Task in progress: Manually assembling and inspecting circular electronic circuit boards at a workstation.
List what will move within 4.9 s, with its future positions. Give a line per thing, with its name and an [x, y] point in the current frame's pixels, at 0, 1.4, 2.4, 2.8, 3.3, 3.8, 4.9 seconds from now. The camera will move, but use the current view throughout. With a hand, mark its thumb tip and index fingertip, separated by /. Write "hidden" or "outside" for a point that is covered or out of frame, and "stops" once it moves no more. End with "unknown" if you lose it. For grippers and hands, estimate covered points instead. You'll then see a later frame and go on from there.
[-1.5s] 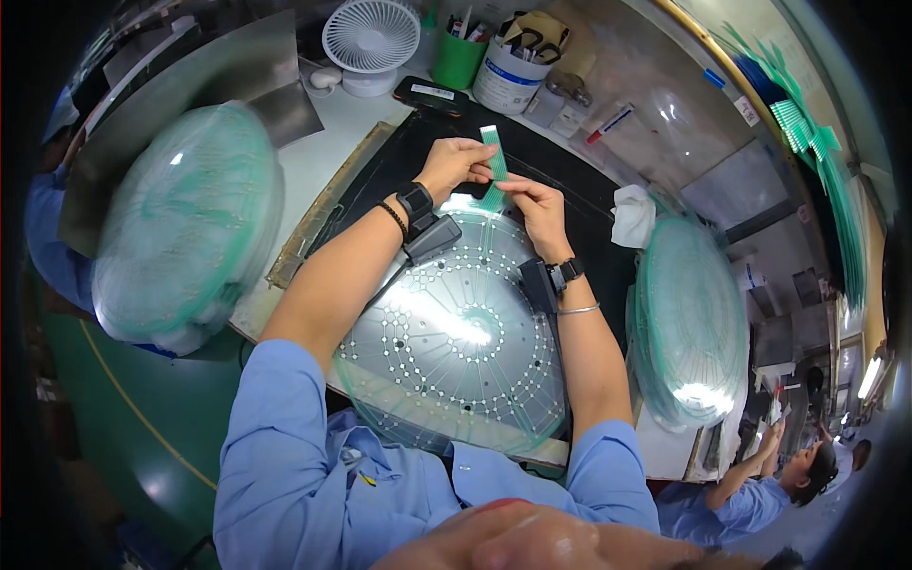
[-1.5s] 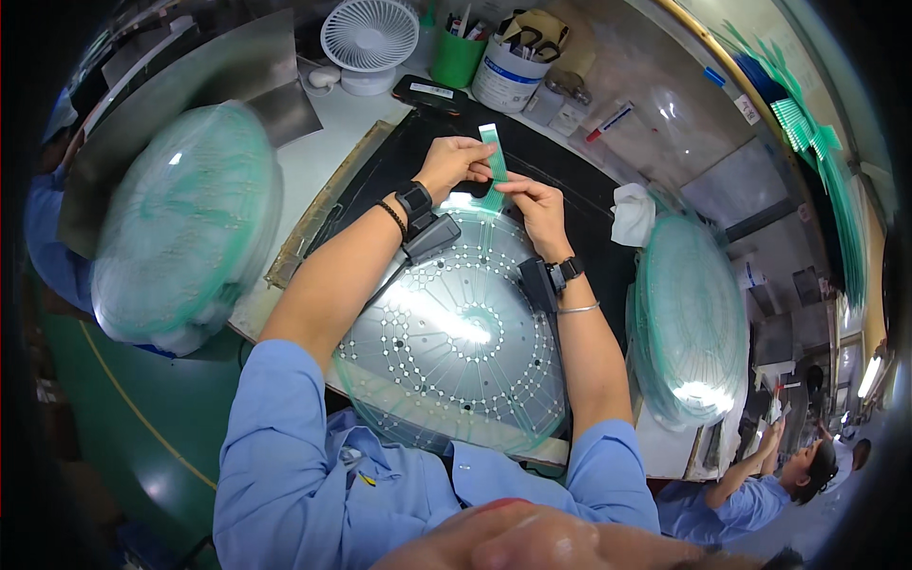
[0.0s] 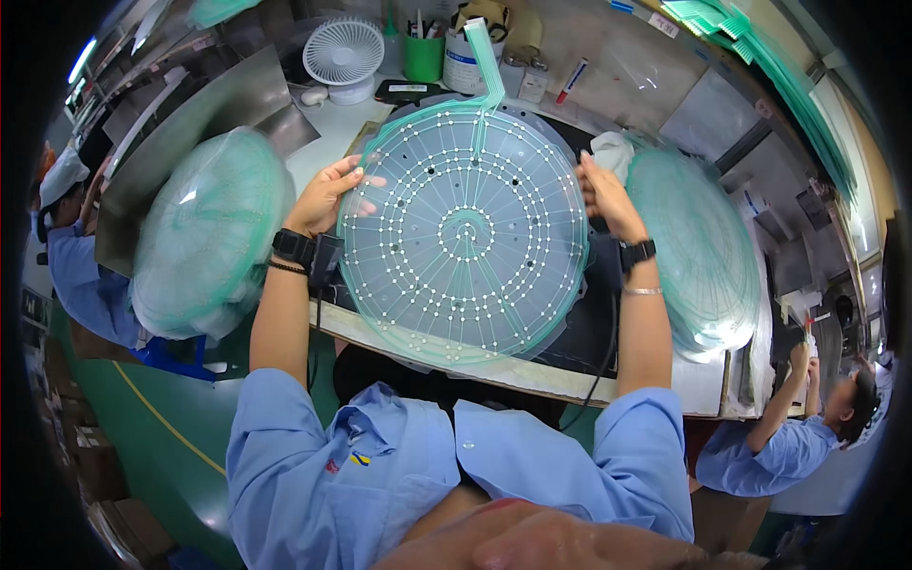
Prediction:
round translucent circuit sheet with green ribbon tail: [466, 235] [462, 208] [477, 157] [479, 222] [481, 226] [476, 221] [471, 218]
left hand: [361, 170]/[376, 158] [341, 184]/[351, 167] [352, 207]/[363, 191] [342, 198]/[367, 177] [360, 205]/[374, 177] [352, 200]/[360, 171] [351, 207]/[357, 179]
right hand: [586, 157]/[574, 179] [557, 301]/[552, 258] [623, 228]/[635, 204] [600, 231]/[591, 212] [600, 236]/[593, 216] [618, 245]/[596, 226] [598, 266]/[560, 248]

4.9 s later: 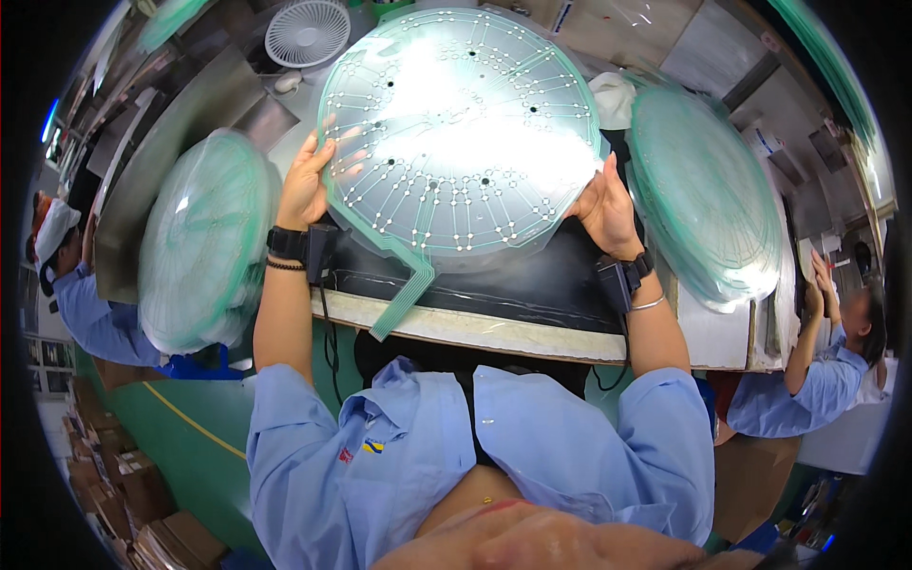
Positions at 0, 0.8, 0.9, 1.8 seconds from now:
round translucent circuit sheet with green ribbon tail: [459, 125] [453, 103] [453, 103] [460, 63]
left hand: [329, 142]/[335, 117] [322, 136]/[329, 110] [321, 136]/[329, 110] [395, 137]/[395, 134]
right hand: [612, 156]/[566, 147] [566, 164]/[567, 131] [567, 164]/[569, 129] [553, 117]/[562, 88]

